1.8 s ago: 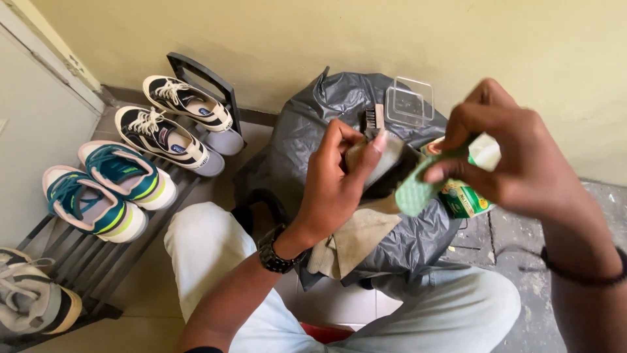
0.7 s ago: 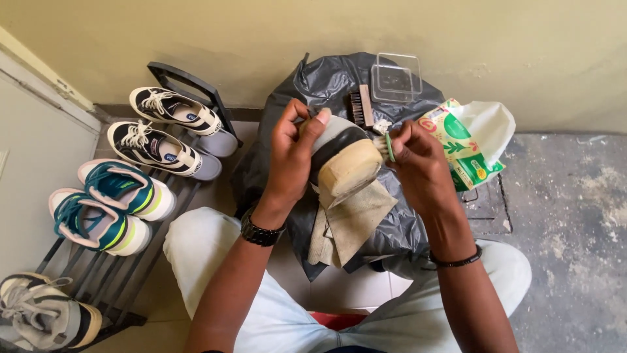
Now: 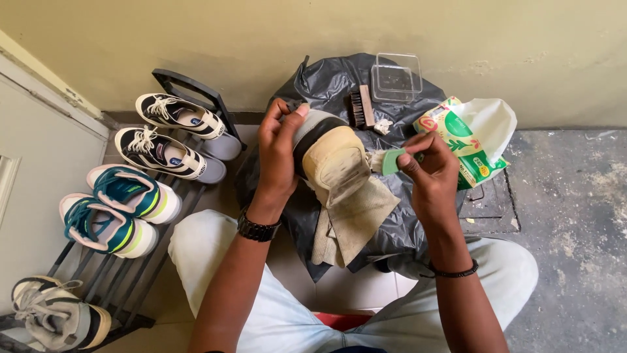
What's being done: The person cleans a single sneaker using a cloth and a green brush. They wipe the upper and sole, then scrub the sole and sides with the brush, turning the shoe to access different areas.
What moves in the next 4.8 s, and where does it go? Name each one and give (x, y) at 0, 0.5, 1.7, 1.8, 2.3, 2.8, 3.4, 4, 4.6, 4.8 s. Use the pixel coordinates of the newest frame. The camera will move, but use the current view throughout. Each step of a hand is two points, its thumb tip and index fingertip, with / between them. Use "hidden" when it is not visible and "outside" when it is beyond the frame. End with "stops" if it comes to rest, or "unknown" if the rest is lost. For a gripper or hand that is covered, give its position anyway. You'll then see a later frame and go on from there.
grey and black sneaker with cream sole: (331, 159) (316, 155) (323, 158) (323, 152) (321, 152) (319, 152) (317, 152) (316, 153) (317, 157) (318, 152)
green scrub brush: (394, 161) (359, 163) (364, 141) (355, 152) (331, 179) (341, 168) (356, 145) (334, 170) (355, 143) (335, 167)
left hand: (298, 107)/(290, 122) (290, 106)/(284, 122) (292, 106)/(287, 122) (294, 105)/(287, 121) (296, 106)/(287, 122) (292, 107)/(282, 125) (287, 106)/(278, 124) (285, 109)/(271, 131) (282, 107)/(269, 131) (287, 106)/(277, 123)
right hand: (398, 151)/(407, 152) (367, 156)/(384, 153) (361, 142)/(389, 127) (354, 148)/(380, 142) (327, 171)/(349, 170) (340, 165)/(364, 159) (351, 145)/(379, 131) (338, 168)/(361, 158) (356, 138)/(379, 129) (329, 166)/(357, 154)

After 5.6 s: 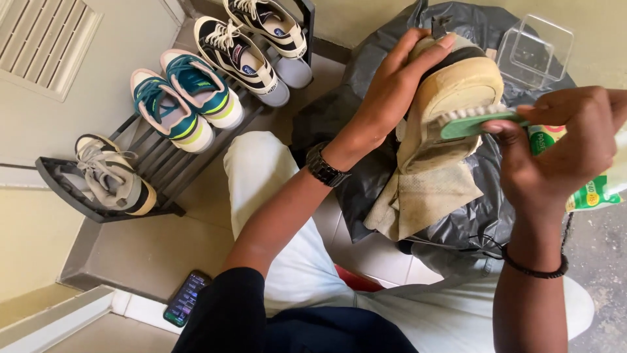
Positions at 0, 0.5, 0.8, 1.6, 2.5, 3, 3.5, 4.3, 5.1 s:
grey and black sneaker with cream sole: (449, 106) (455, 102) (458, 96) (445, 95) (445, 122) (440, 173) (441, 173) stops
green scrub brush: (480, 122) (508, 109) (466, 123) (453, 131) (518, 95) (506, 131) (485, 136) (511, 134) (500, 141)
left hand: (447, 42)/(441, 56) (453, 37)/(445, 45) (440, 41)/(431, 40) (412, 62)/(420, 43) (416, 55)/(414, 41) (454, 80)/(445, 97) (474, 97)/(474, 98) (486, 105)/(483, 103) (480, 96)/(476, 99)
right hand: (482, 109)/(525, 115) (514, 99)/(553, 105) (466, 113)/(501, 115) (457, 129)/(483, 133) (516, 84)/(557, 84) (506, 124)/(533, 126) (488, 130)/(511, 139) (498, 141)/(530, 138) (492, 146)/(519, 144)

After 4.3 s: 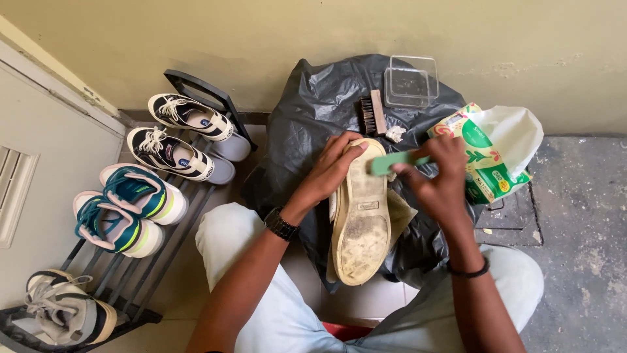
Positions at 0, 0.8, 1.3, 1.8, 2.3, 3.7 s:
grey and black sneaker with cream sole: (362, 210) (360, 208) (361, 210) (356, 210) (352, 210) (346, 207)
green scrub brush: (397, 162) (392, 169) (366, 206) (397, 189) (419, 168) (406, 82)
left hand: (365, 147)/(368, 143) (359, 141)/(362, 141) (358, 140)/(362, 139) (351, 141)/(354, 139) (340, 141)/(346, 138) (334, 141)/(344, 146)
right hand: (390, 171)/(413, 160) (387, 176)/(408, 168) (366, 201)/(381, 201) (398, 189)/(417, 178) (429, 176)/(440, 178) (435, 99)/(425, 105)

